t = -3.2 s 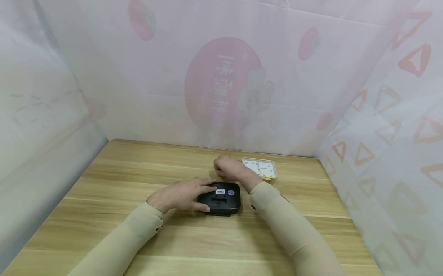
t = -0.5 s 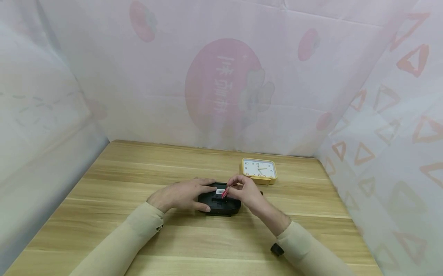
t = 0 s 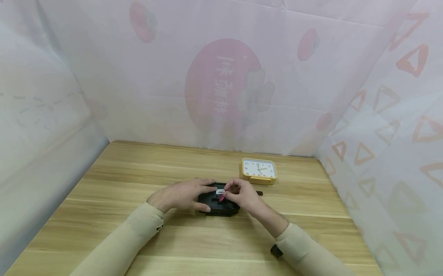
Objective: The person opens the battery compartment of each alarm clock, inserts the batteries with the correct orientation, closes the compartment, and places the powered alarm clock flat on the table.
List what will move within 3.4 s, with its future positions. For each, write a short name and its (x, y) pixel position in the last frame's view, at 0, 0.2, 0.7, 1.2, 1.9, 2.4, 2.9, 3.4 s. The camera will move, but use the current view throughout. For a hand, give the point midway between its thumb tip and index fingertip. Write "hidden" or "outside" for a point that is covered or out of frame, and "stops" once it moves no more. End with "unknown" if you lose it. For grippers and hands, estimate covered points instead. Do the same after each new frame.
right hand: (218, 192) (218, 194) (217, 200) (215, 201) (218, 201) (220, 200) (219, 200) (227, 190)

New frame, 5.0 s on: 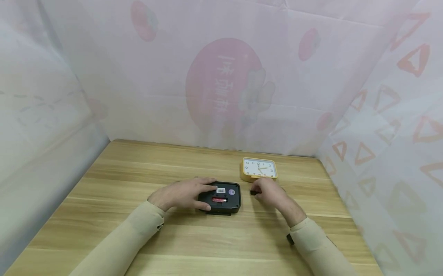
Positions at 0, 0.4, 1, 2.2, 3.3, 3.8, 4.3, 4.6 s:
right hand: (248, 195) (247, 192) (246, 189) (225, 192) (209, 199) stops

